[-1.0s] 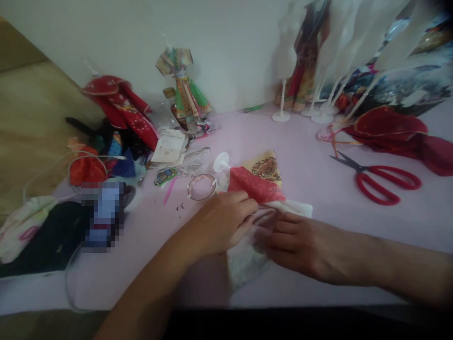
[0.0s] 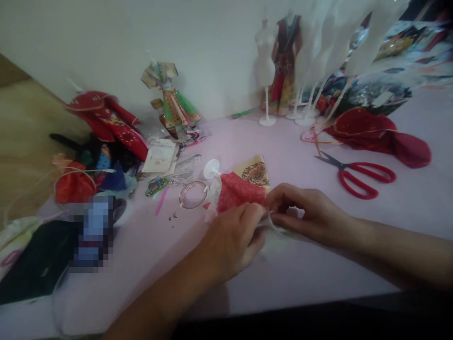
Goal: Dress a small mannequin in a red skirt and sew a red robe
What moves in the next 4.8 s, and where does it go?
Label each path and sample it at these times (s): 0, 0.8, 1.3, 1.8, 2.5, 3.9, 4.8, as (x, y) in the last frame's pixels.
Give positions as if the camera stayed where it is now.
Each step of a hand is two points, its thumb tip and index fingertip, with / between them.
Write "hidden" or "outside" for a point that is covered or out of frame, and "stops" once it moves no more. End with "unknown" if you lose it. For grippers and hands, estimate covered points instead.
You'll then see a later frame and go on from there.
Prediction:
small white mannequin: (260, 208) (260, 208) (260, 208) (260, 208) (260, 208) (270, 204) (282, 211)
red and gold doll skirt: (246, 203) (249, 211) (249, 211) (252, 215) (249, 218) (257, 208) (257, 200)
left hand: (265, 235)/(262, 227) (238, 213)/(244, 215) (238, 225)/(252, 232) (248, 218)/(260, 218) (251, 210)/(252, 215) (266, 220)/(254, 205) (268, 211)/(259, 203)
right hand: (273, 218)/(269, 212) (274, 214)/(271, 214) (274, 228)/(268, 223) (280, 233)/(279, 237) (279, 233)/(277, 239) (275, 205)/(276, 210) (279, 205)/(285, 209)

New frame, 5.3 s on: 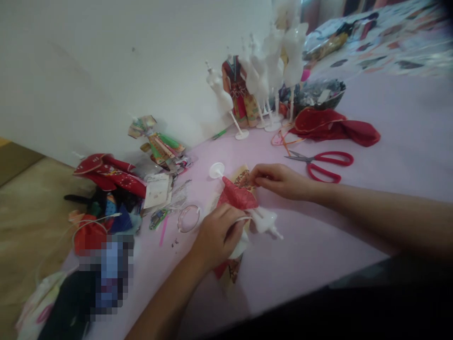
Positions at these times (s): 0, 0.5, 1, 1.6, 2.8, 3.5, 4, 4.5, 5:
left hand: (243, 221)/(250, 221) (243, 225)/(250, 217) (241, 222)/(247, 215) (243, 224)/(249, 216) (238, 218)/(245, 214) (241, 221)/(248, 217) (246, 216)/(249, 217) (252, 225)/(257, 230) (255, 212)/(260, 213)
right hand: (258, 181)/(251, 184) (260, 186)/(249, 189) (257, 191)/(244, 195) (253, 190)/(243, 196) (238, 190)/(245, 187) (237, 190)/(245, 187) (236, 189)/(245, 187) (236, 190)/(244, 188) (239, 191)/(246, 190)

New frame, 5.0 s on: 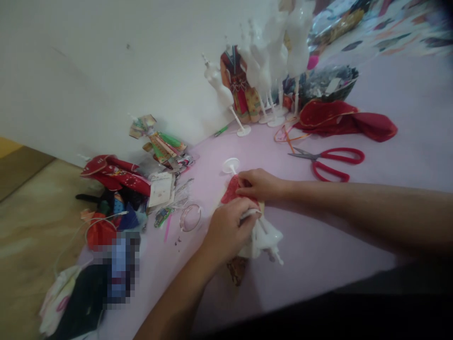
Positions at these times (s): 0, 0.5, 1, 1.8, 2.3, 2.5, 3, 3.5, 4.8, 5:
red and gold doll skirt: (241, 212) (243, 215) (243, 214) (240, 215) (245, 218) (243, 221) (242, 221) (243, 221) (239, 226) (239, 225)
left hand: (255, 215)/(260, 215) (258, 211)/(261, 215) (250, 219)/(254, 220) (252, 225)/(254, 226) (246, 229)/(247, 222) (226, 229)/(234, 221) (237, 216)/(245, 211) (237, 211)/(245, 205) (234, 207)/(237, 202) (236, 205)/(239, 201)
right hand: (239, 191)/(246, 190) (237, 191)/(245, 191) (243, 187)/(242, 189) (258, 233)/(265, 230) (267, 229)/(272, 235) (268, 230)/(271, 234) (267, 227)/(270, 231) (268, 223)/(274, 230) (260, 222)/(269, 229) (261, 223)/(268, 229)

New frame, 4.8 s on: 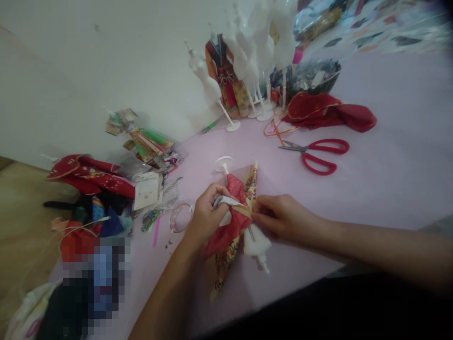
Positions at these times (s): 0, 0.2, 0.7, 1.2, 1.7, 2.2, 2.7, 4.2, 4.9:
small white mannequin: (254, 240) (254, 240) (254, 240) (254, 240) (254, 240) (254, 240) (254, 240) (220, 165) (166, 172)
red and gold doll skirt: (233, 222) (233, 221) (231, 222) (228, 222) (227, 223) (228, 225) (230, 224) (233, 227) (220, 212)
left hand: (227, 203)/(229, 198) (229, 201)/(232, 197) (225, 197)/(224, 189) (223, 191)/(215, 182) (236, 205)/(228, 200) (237, 204)/(232, 207) (242, 209)/(234, 208) (214, 200)/(214, 202) (231, 213)/(226, 211)
right hand: (254, 217)/(263, 223) (255, 217)/(262, 223) (257, 218)/(262, 221) (256, 220)/(242, 221) (256, 220)/(242, 219) (265, 224)/(243, 222) (270, 222)/(247, 221) (266, 140)/(239, 156) (150, 142)/(162, 137)

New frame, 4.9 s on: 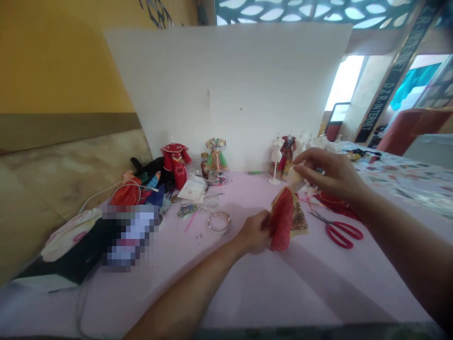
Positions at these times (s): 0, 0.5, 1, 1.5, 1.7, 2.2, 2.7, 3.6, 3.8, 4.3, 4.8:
red and gold doll skirt: (285, 218) (279, 209) (279, 214) (290, 216) (295, 216) (289, 215) (290, 212) (292, 216) (289, 216) (288, 217) (286, 217)
left hand: (276, 229)/(272, 227) (254, 209)/(256, 210) (255, 202)/(256, 196) (279, 204)/(275, 196) (288, 197)/(283, 193) (274, 207)/(273, 204) (282, 194)/(277, 194) (294, 204)/(282, 200) (297, 218)/(285, 203) (287, 194)/(279, 202) (285, 214)/(279, 203)
right hand: (298, 169)/(295, 169) (290, 159)/(291, 170) (289, 162)/(286, 172) (302, 166)/(292, 176) (306, 165)/(292, 172) (302, 165)/(287, 166) (301, 166)/(284, 166) (299, 166)/(281, 167) stops

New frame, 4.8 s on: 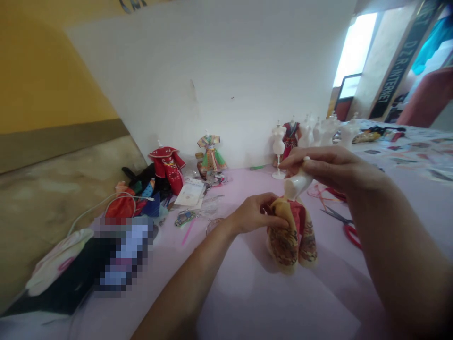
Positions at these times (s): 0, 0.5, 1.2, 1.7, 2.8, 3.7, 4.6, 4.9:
small white mannequin: (296, 187) (294, 187) (296, 187) (293, 180) (300, 171) (286, 174) (279, 177) (289, 173)
red and gold doll skirt: (292, 233) (290, 235) (292, 234) (286, 227) (304, 211) (288, 218) (294, 233) (282, 213)
left hand: (290, 226)/(283, 210) (293, 206)/(290, 202) (290, 229)/(286, 208) (279, 203)/(277, 191) (280, 197)/(280, 194) (280, 203)/(280, 201) (286, 210)/(286, 208) (272, 187)/(264, 193)
right hand: (301, 166)/(284, 169) (298, 169)/(280, 172) (300, 166)/(282, 170) (295, 162)/(283, 165) (296, 147)/(311, 161) (283, 153)/(297, 162) (277, 159)/(292, 168) (293, 149)/(296, 159)

